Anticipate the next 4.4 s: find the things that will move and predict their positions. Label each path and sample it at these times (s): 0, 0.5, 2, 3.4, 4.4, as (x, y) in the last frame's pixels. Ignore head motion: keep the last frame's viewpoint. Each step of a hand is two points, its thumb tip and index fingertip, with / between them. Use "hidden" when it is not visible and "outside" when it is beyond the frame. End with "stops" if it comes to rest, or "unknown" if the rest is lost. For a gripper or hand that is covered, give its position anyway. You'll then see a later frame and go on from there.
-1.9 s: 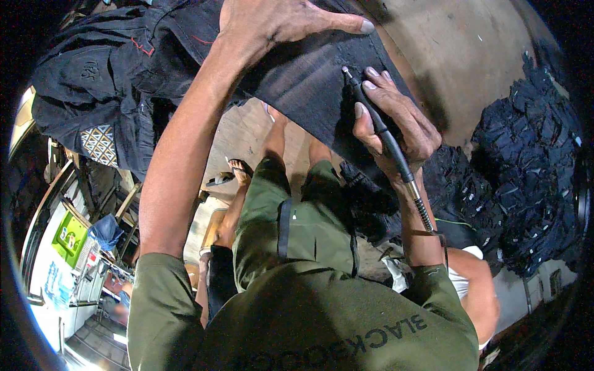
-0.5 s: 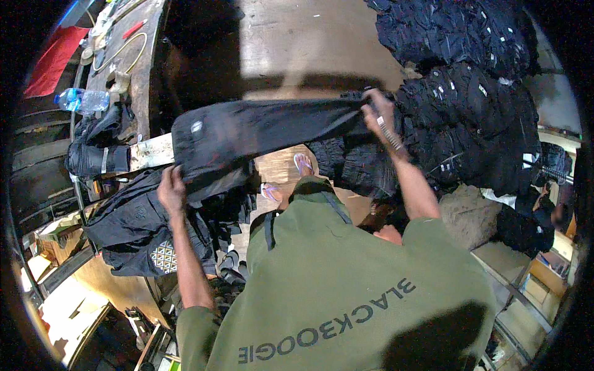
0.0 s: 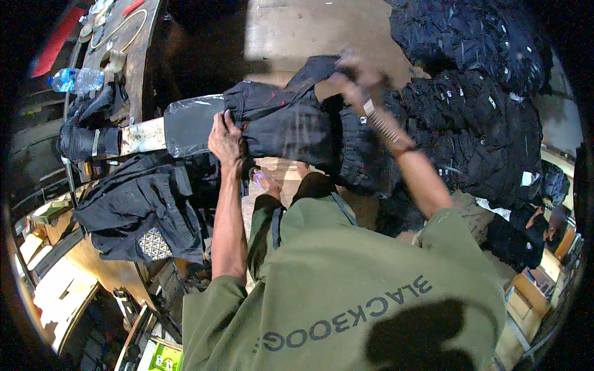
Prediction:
black pen-shaped rotary grinder: (360, 95) (294, 140) (251, 136) (242, 135) (246, 133)
black denim jeans: (283, 121) (224, 121) (221, 120) (215, 127) (215, 126)
left hand: (230, 109)/(228, 113) (157, 129)/(153, 129) (170, 119)/(152, 128) (156, 123)/(144, 130) (156, 123)/(145, 130)
right hand: (336, 78)/(342, 65) (287, 137)/(277, 125) (234, 137)/(225, 124) (232, 139)/(219, 135) (235, 138)/(222, 133)

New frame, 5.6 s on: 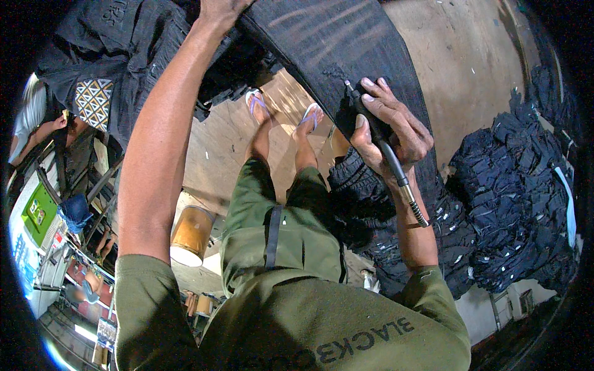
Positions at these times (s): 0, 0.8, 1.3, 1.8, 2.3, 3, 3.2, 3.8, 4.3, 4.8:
black pen-shaped rotary grinder: (383, 144) (371, 138) (381, 152) (437, 202) (451, 276) (370, 255) (383, 255) (345, 257) (317, 257) (355, 268)
black denim jeans: (339, 56) (337, 55) (340, 61) (345, 55) (421, 228) (246, 207) (117, 172) hidden (123, 12) (123, 12)
left hand: outside outside outside outside (413, 176)/(408, 163) (210, 186)/(208, 171) (46, 277)/(44, 268) unknown
right hand: (365, 111)/(367, 95) (350, 111)/(352, 93) (360, 121)/(363, 106) (433, 173)/(442, 173) (460, 267)/(465, 271) (367, 237)/(381, 235) (377, 232)/(392, 229) (343, 234)/(353, 236) (313, 237)/(325, 234) (360, 247)/(375, 255)

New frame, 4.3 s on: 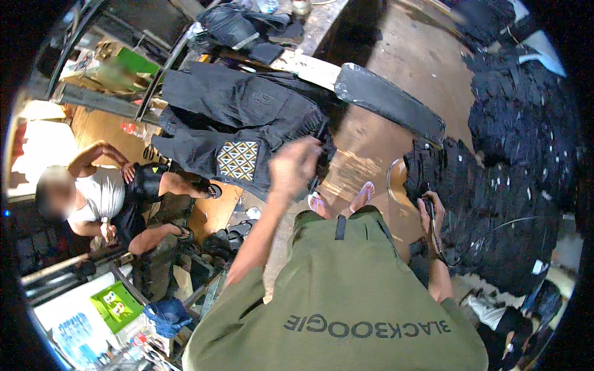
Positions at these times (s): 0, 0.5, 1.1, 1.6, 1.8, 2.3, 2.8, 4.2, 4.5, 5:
black pen-shaped rotary grinder: (431, 213) (459, 217) (478, 166) (457, 140) (448, 124) (454, 130) (405, 96) (420, 107) (417, 104) (426, 123)
black denim jeans: (436, 176) (436, 176) (436, 163) (438, 180) (437, 177) (437, 185) (400, 134) (388, 133) (386, 126) (377, 134)
left hand: (305, 152)/(305, 138) (227, 130)/(212, 123) (466, 194)/(462, 168) (440, 175)/(430, 172) (430, 154)/(423, 152) (425, 153)/(419, 153) (346, 108)/(340, 103) (392, 98)/(382, 102) (367, 98)/(357, 75) (399, 100)/(381, 82)
right hand: (420, 200)/(425, 193) (450, 199)/(462, 198) (471, 154)/(477, 151) (446, 130)/(452, 126) (440, 116)/(444, 111) (445, 120)/(450, 117) (391, 85)/(397, 85) (404, 103)/(412, 96) (400, 100)/(408, 93) (416, 120)/(415, 110)

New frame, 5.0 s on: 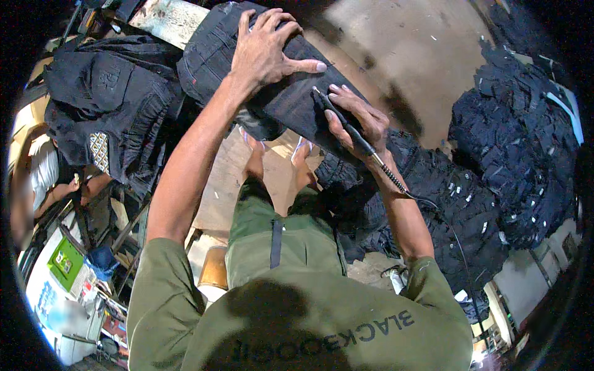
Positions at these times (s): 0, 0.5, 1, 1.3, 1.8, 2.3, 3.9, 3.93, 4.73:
black pen-shaped rotary grinder: (347, 125) (344, 120) (352, 124) (353, 121) (350, 125) (352, 124) (363, 139) (365, 139) (351, 134)
black denim jeans: (292, 97) (287, 102) (290, 104) (295, 104) (295, 106) (296, 105) (302, 111) (302, 111) (295, 107)
left hand: (318, 67)/(296, 29) (323, 66)/(298, 30) (328, 70)/(302, 28) (333, 73)/(300, 39) stops
right hand: (331, 114)/(334, 96) (326, 107)/(326, 93) (336, 107)/(335, 94) (334, 109)/(336, 93) (334, 112)/(334, 97) (337, 110)/(338, 96) (346, 122)/(348, 111) (346, 122)/(348, 112) (335, 120)/(337, 107)

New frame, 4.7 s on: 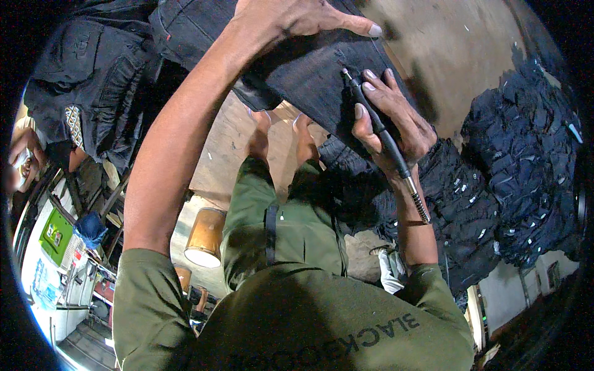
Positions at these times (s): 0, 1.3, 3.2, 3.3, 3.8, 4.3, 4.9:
black pen-shaped rotary grinder: (379, 126) (441, 196) (383, 150) (382, 145) (361, 128) (353, 130) (359, 127)
black denim jeans: (306, 76) (342, 86) (323, 49) (320, 48) (314, 39) (311, 47) (316, 44)
left hand: (369, 37)/outside (204, 47)/(189, 40) outside outside outside stops
right hand: (359, 103)/(366, 87) (448, 176)/(457, 177) (370, 111)/(377, 99) (367, 113)/(374, 96) (333, 106)/(333, 89) stops

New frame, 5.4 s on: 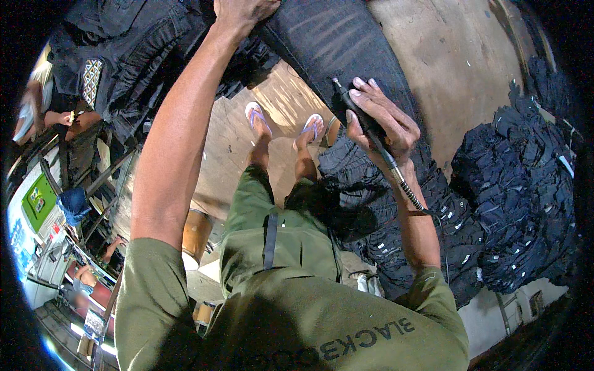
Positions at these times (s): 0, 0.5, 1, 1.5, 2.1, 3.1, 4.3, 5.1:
black pen-shaped rotary grinder: (370, 133) (376, 130) (381, 134) (386, 139) (374, 135) (426, 185) (395, 250) (364, 255)
black denim jeans: (339, 54) (338, 54) (339, 53) (338, 54) (336, 53) (349, 58) (220, 123) hidden
left hand: outside outside outside outside outside outside (258, 103)/(259, 94) unknown
right hand: (354, 107)/(356, 91) (356, 110)/(360, 92) (361, 111)/(365, 93) (369, 112)/(374, 94) (353, 111)/(357, 94) (421, 153)/(431, 154) (400, 231)/(408, 230) (369, 226)/(380, 224)

